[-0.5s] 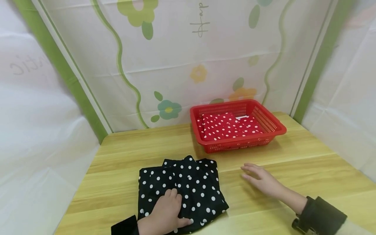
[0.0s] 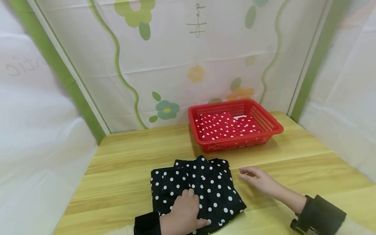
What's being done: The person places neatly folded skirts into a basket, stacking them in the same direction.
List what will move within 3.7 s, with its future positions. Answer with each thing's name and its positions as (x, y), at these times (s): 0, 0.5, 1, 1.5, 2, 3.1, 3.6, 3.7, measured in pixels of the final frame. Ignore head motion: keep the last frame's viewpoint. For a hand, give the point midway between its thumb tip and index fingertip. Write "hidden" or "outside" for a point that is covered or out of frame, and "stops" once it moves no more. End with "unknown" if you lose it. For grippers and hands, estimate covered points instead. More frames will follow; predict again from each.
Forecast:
black polka-dot skirt: (196, 193) (205, 192) (212, 192) (211, 191) (226, 191) (243, 187) (243, 182) hidden
left hand: (202, 216) (212, 214) (211, 203) (175, 187) (188, 183) (200, 175) (200, 168) unknown
right hand: (241, 175) (245, 177) (247, 179) (246, 180) (263, 177) (286, 172) (291, 165) unknown

